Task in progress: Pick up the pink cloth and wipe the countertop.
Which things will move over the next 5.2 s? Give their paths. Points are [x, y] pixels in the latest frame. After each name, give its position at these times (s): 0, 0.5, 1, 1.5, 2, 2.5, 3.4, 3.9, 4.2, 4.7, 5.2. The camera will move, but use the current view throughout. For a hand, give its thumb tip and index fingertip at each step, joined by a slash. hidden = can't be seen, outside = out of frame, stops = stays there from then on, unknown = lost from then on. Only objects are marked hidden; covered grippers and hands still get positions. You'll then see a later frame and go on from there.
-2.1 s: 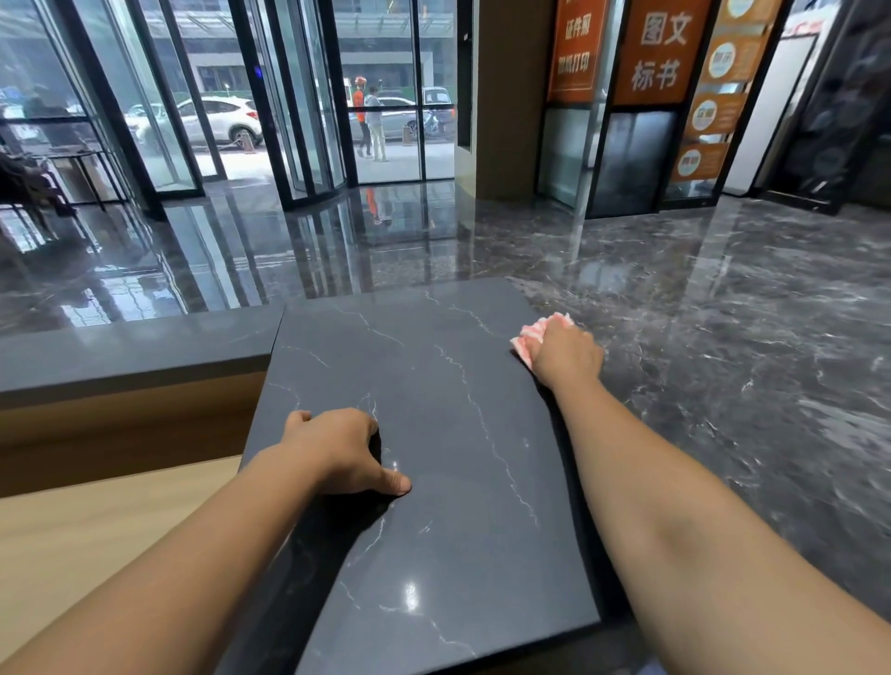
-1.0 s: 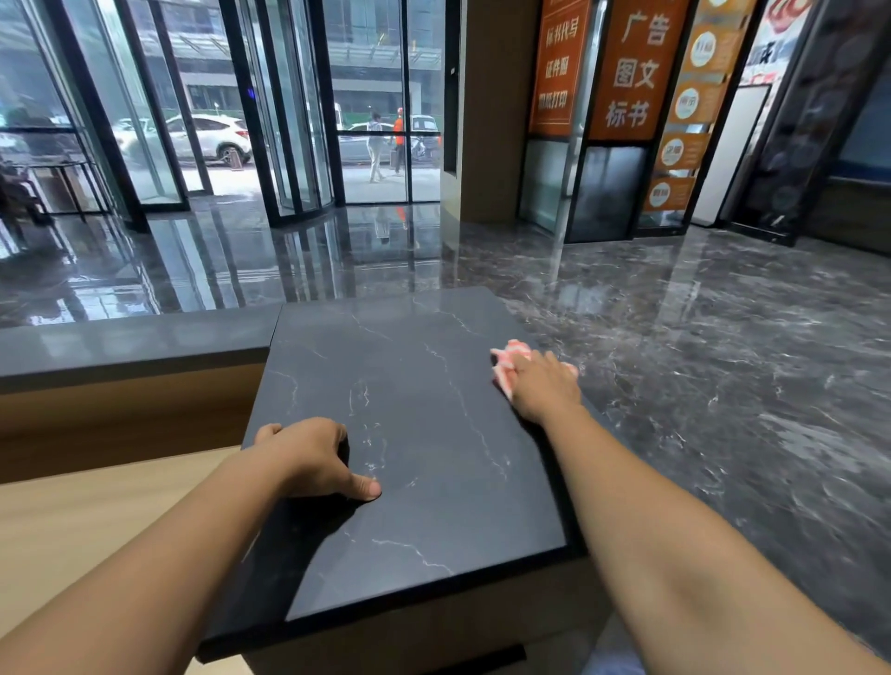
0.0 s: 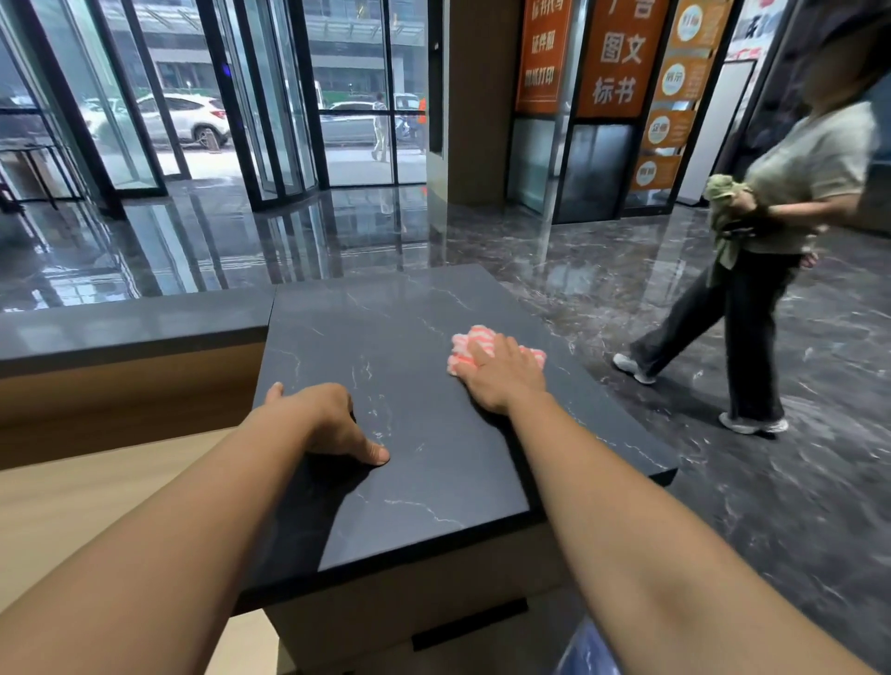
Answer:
pink and white striped cloth: [484, 349] [539, 358] [400, 394] [566, 377] [455, 418] [559, 410] [412, 369] [283, 339] [307, 320] [376, 312] [260, 367]
left hand: [395, 446]/[350, 415] [397, 444]/[351, 415] [380, 458]/[359, 441] [388, 482]/[356, 455] [385, 486]/[356, 469] [381, 490]/[354, 470] [311, 433]/[294, 395] [252, 429]/[242, 394] [245, 426]/[284, 393] [250, 423]/[280, 395] [237, 462]/[250, 442]
right hand: [459, 362]/[471, 345] [508, 372]/[522, 347] [370, 421]/[379, 386] [540, 394]/[545, 366] [427, 443]/[436, 399] [540, 432]/[538, 398] [390, 396]/[397, 358] [264, 365]/[264, 332] [285, 337]/[290, 323] [354, 325]/[361, 305] [230, 392]/[240, 359]

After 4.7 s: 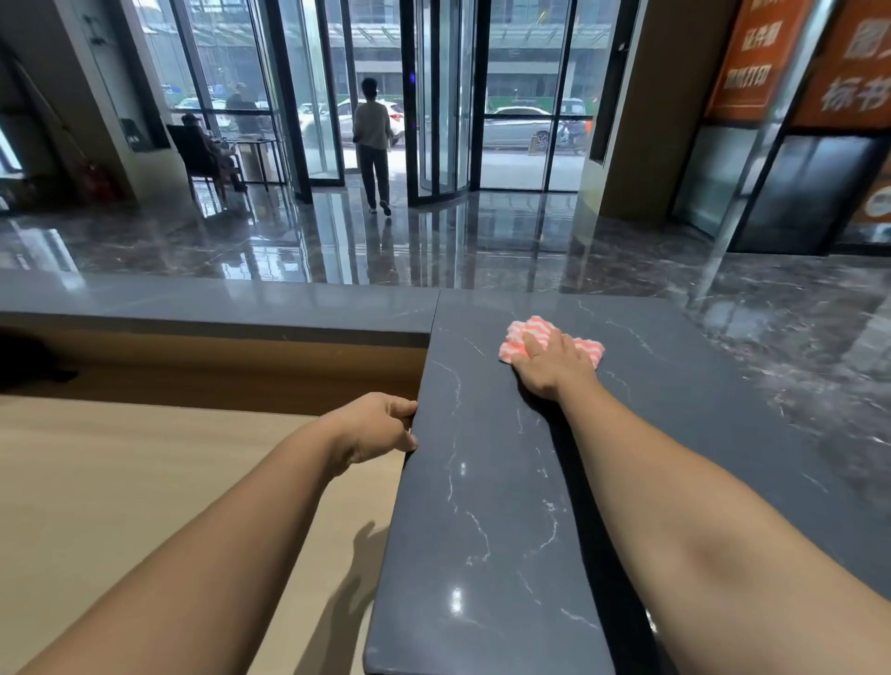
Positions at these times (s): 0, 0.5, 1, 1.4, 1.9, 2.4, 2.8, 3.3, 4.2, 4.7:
pink and white striped cloth: [546, 342] [422, 382] [569, 403] [538, 412] [441, 427] [612, 445] [440, 462] [606, 488] [410, 547] [653, 548]
left hand: [408, 444]/[438, 419] [392, 487]/[409, 472] [397, 501]/[433, 470] [397, 511]/[434, 474] [390, 539]/[420, 498] [390, 533]/[433, 481] [372, 566]/[416, 504] [374, 608]/[374, 499] [341, 583]/[385, 573] [348, 598]/[354, 553]
right hand: [521, 352]/[528, 330] [391, 402]/[403, 367] [537, 417]/[559, 389] [506, 427]/[527, 394] [415, 460]/[427, 408] [569, 462]/[593, 425] [394, 491]/[418, 436] [563, 515]/[579, 462] [364, 601]/[378, 519] [600, 567]/[609, 507]

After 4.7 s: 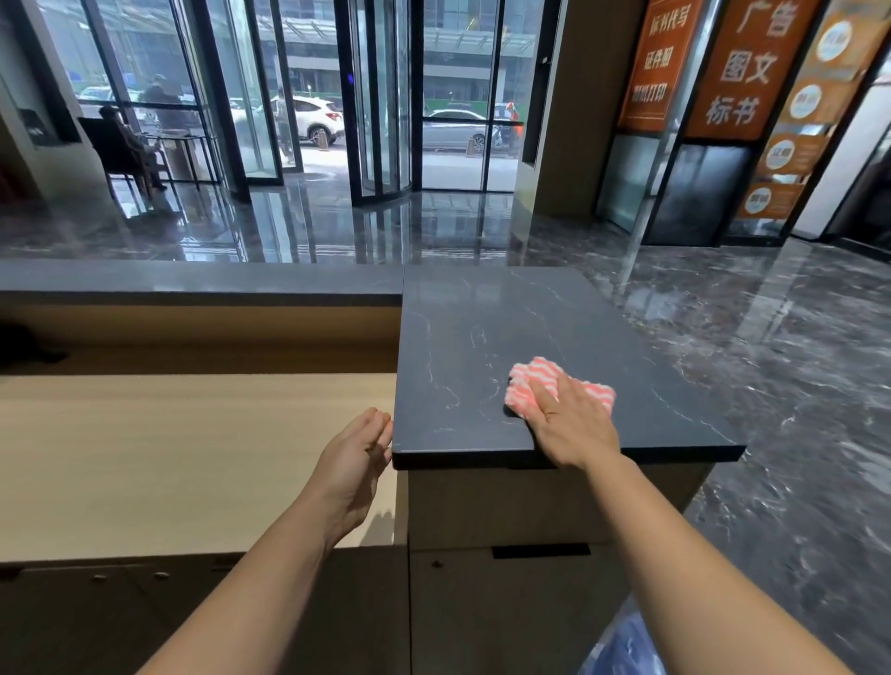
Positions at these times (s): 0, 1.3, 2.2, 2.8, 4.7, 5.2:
pink and white striped cloth: [553, 388] [418, 389] [419, 299] [417, 327] [694, 430] [678, 427]
left hand: [383, 413]/[376, 408] [385, 386]/[416, 406] [391, 285]/[410, 306] [388, 314]/[413, 328] [702, 455]/[678, 425] [674, 453]/[656, 429]
right hand: [523, 398]/[530, 375] [383, 426]/[385, 399] [394, 324]/[392, 294] [392, 357]/[387, 320] unknown

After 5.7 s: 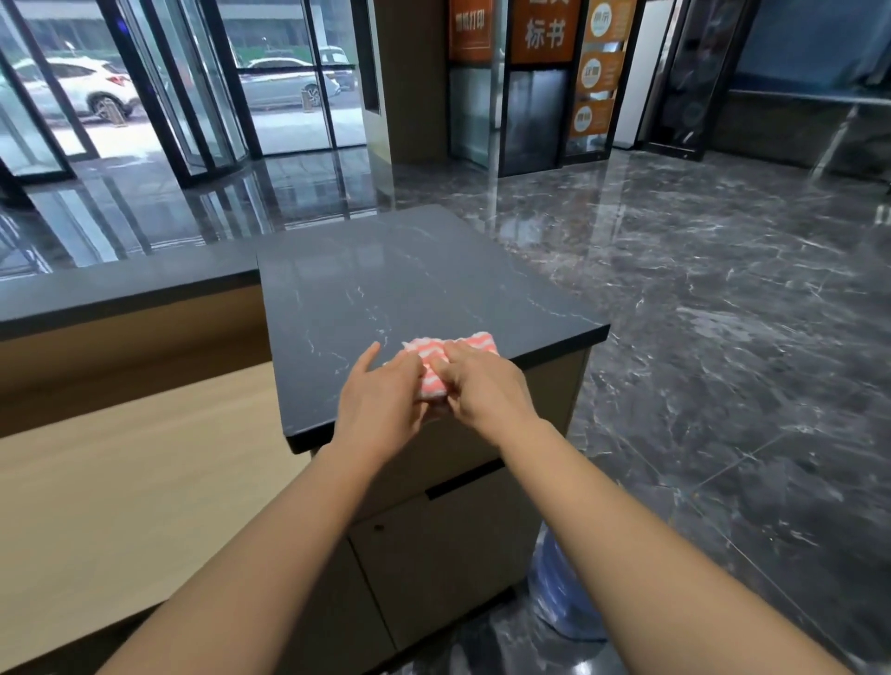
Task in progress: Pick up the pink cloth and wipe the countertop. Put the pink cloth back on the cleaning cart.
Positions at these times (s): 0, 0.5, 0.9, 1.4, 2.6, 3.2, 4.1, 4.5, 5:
pink and white striped cloth: [440, 360] [429, 365] [564, 333] [811, 327] outside outside outside outside outside
left hand: [436, 395]/[417, 380] [427, 390]/[409, 387] [550, 356]/[533, 318] [801, 346]/[784, 339] outside outside outside outside outside
right hand: [445, 380]/[434, 360] [427, 388]/[420, 360] [590, 341]/[570, 335] [812, 344]/[810, 339] outside outside outside outside outside

